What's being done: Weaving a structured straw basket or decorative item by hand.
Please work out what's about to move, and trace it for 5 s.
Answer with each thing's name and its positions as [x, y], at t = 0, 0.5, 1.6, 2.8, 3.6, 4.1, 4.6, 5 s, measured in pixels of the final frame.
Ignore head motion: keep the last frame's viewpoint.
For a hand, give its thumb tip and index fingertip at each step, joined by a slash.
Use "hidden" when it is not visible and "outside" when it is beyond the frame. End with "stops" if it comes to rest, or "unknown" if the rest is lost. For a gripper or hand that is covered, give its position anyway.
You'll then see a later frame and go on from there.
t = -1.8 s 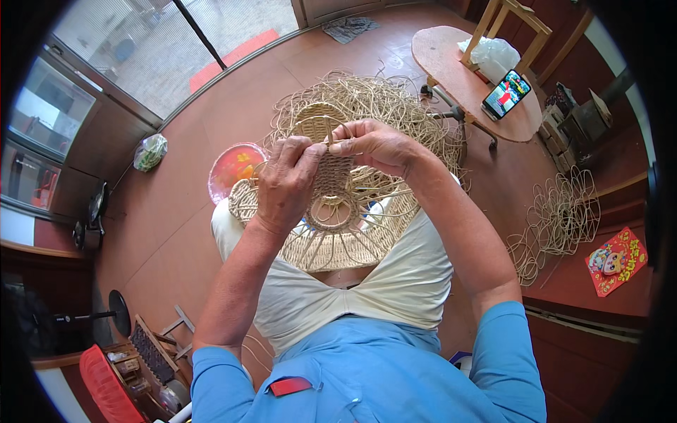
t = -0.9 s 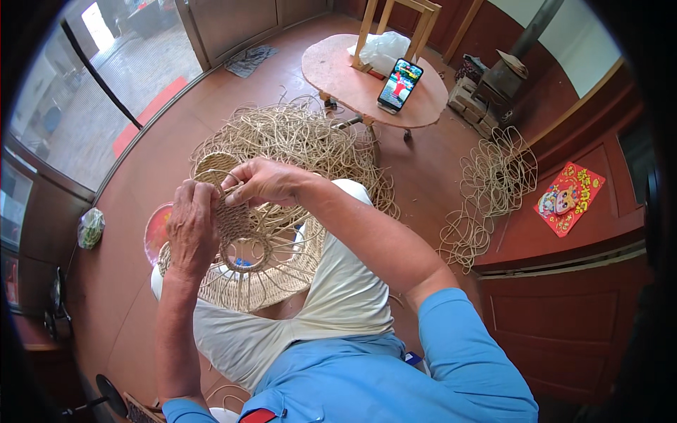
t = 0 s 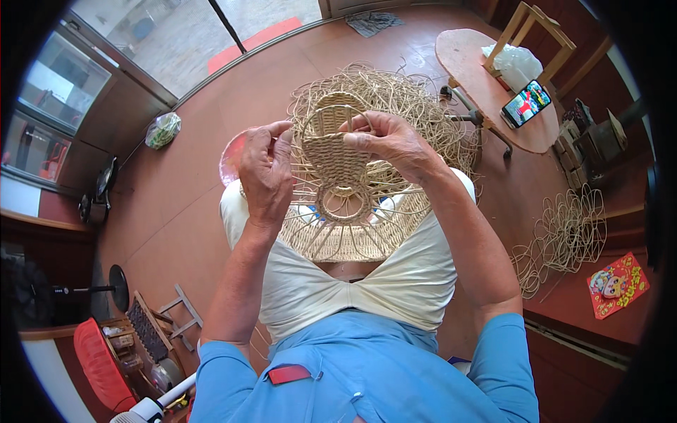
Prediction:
woven straw basket: [338, 196] [341, 194] [335, 190] [321, 136] [336, 178] [342, 180] [360, 172] [360, 166]
left hand: [287, 132]/[288, 126] [306, 133]/[305, 137] [352, 120]/[350, 97] [277, 162]/[299, 161] [315, 225]/[329, 215] [301, 220]/[321, 218] [246, 294]/[246, 293] [321, 317]/[325, 317]
right hand: [347, 137]/[345, 133] [348, 132]/[350, 136] [401, 139]/[405, 125] [415, 213]/[417, 198] [384, 227]/[381, 223] [378, 195]/[368, 192] [407, 176]/[395, 174] [396, 203]/[392, 188]

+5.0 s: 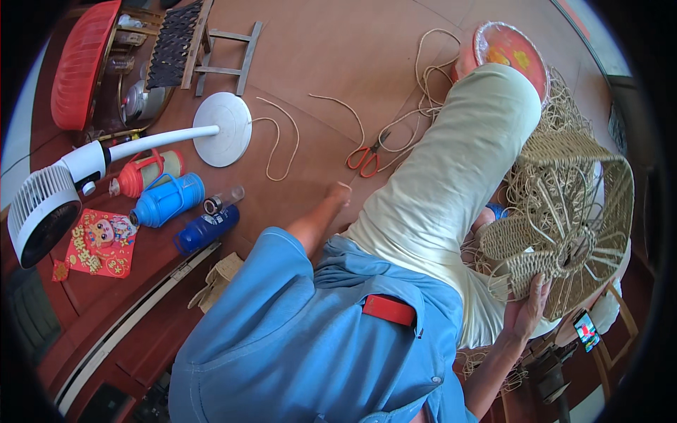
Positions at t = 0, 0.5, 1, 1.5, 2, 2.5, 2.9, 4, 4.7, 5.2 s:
length of straw cord: [400, 149] [400, 149] [400, 149] [400, 149] [424, 93] [347, 62] [330, 73] [571, 92] [480, 156] [474, 249]
left hand: [347, 189]/[350, 193] [345, 177]/[346, 179] [364, 166]/[364, 170] [406, 137]/[406, 136] [389, 126]/[389, 120] [308, 77]/[306, 75] [290, 84]/[286, 80] [567, 118]/[574, 118] [484, 8]/[508, 1] [431, 84]/[442, 68]
right hand: [541, 276]/[545, 258] [553, 269]/[555, 254] [555, 276]/[554, 263] [555, 280]/[551, 266] [547, 299]/[544, 282] [546, 296]/[543, 280] [547, 292]/[542, 278] [534, 265]/[528, 243] [491, 306]/[497, 300] [457, 296]/[460, 292]

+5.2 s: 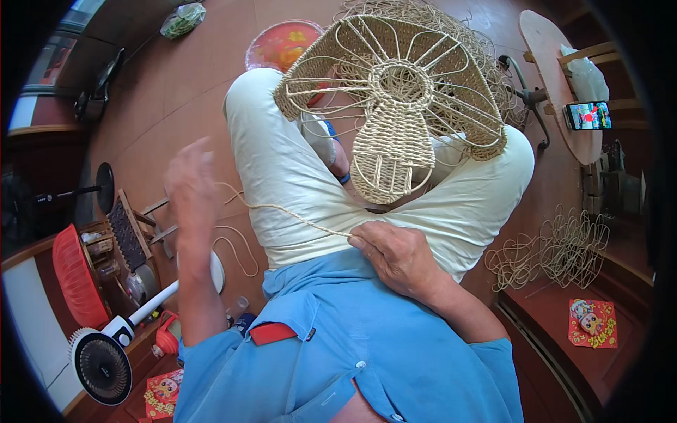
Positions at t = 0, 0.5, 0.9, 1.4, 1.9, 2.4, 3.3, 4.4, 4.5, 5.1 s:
length of straw cord: [277, 208] [369, 220] [372, 201] [377, 190] [376, 185] [405, 201] [374, 198] [386, 185] [385, 187] [375, 214]
left hand: [203, 155]/[204, 139] [354, 226]/[357, 223] [365, 194]/[374, 196] [366, 197]/[376, 194] [372, 198]/[384, 196] [370, 189]/[375, 190] [365, 188]/[371, 184] [365, 185]/[374, 189] [365, 187]/[375, 191] [363, 188]/[381, 184]
right hand: [356, 243]/[360, 237] [384, 226]/[390, 222] [419, 183]/[419, 170] [405, 189]/[404, 172] [404, 189]/[405, 169] [456, 189]/[436, 195] [382, 206]/[368, 208] [387, 185]/[382, 181] [387, 190]/[381, 187] [376, 233]/[369, 236]

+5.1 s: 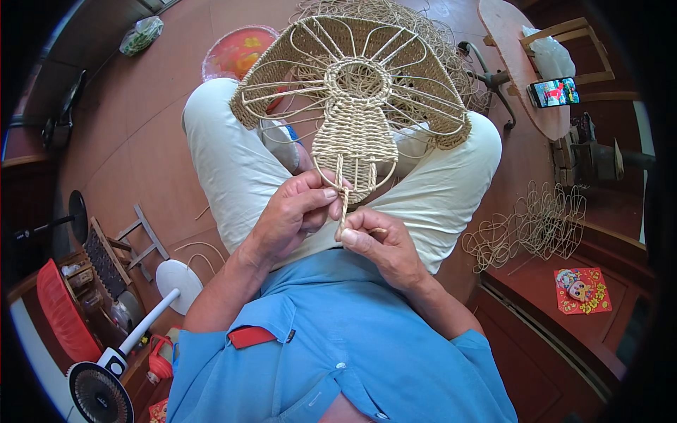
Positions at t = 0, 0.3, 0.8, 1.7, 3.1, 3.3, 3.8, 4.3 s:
length of straw cord: [344, 214] [340, 196] [353, 183] [349, 186] [352, 181] [349, 182] [363, 207] [351, 194]
left hand: [330, 189]/[348, 183] [325, 184]/[337, 186] [342, 182]/[339, 190] [343, 182]/[348, 187] [335, 176]/[349, 185] [335, 175]/[347, 187] [340, 178]/[351, 182] [337, 181]/[343, 183]
right hand: [347, 233]/[341, 236] [341, 214]/[339, 219] [359, 166]/[358, 154] [348, 204]/[351, 193] [410, 181]/[408, 174] [358, 193]/[367, 181] [369, 225]/[372, 220] [357, 184]/[350, 185]

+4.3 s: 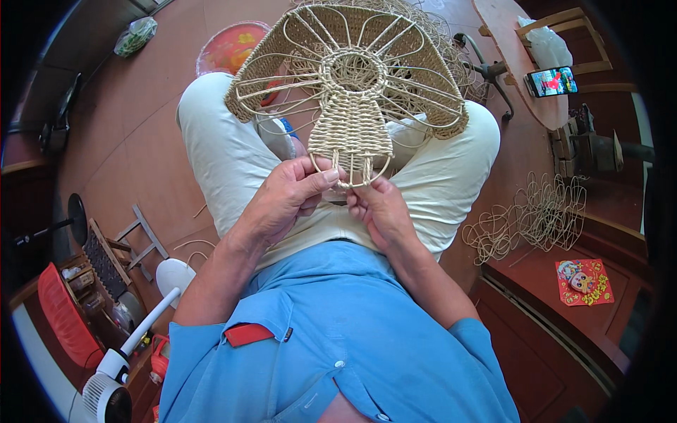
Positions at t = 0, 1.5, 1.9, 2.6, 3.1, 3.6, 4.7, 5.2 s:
length of straw cord: [349, 186] [358, 197] [350, 185] [351, 181] [347, 169] [352, 188] [352, 182] [350, 182]
left hand: [334, 173]/[340, 175] [334, 169]/[344, 176] [335, 171]/[343, 175] [335, 171]/[347, 159] [335, 166]/[343, 163] [339, 166]/[347, 161] [335, 171]/[343, 167] [336, 171]/[343, 157]
right hand: [354, 176]/[348, 177] [367, 203]/[364, 207] [356, 177]/[350, 179] [397, 172]/[394, 168] [348, 181]/[360, 172] [358, 195]/[361, 186] [365, 162]/[356, 160] [373, 181]/[381, 172]

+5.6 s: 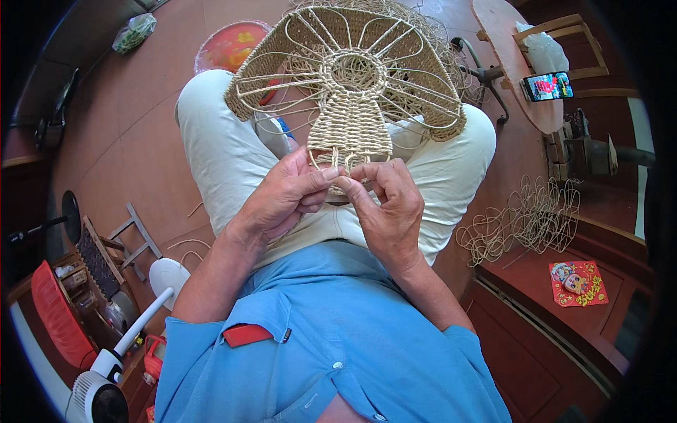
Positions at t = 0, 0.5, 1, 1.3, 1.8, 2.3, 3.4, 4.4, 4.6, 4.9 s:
length of straw cord: [348, 169] [367, 188] [353, 182] [350, 184] [356, 167] [371, 183] [349, 185] [341, 186] stops
left hand: [335, 168]/[340, 156] [337, 169]/[342, 158] [334, 170]/[342, 165] [336, 167]/[343, 156] [335, 165]/[342, 157] [338, 168]/[342, 157] [334, 169]/[339, 159] [332, 169]/[342, 160] [328, 163]/[340, 159] [323, 161]/[335, 161]
right hand: [347, 183]/[358, 176] [368, 193]/[364, 196] [362, 167]/[352, 163] [400, 172]/[393, 170] [354, 180]/[365, 175] [370, 186]/[364, 189] [364, 196]/[355, 178] [357, 174]/[353, 171] [356, 174]/[355, 172] [362, 178]/[350, 166]

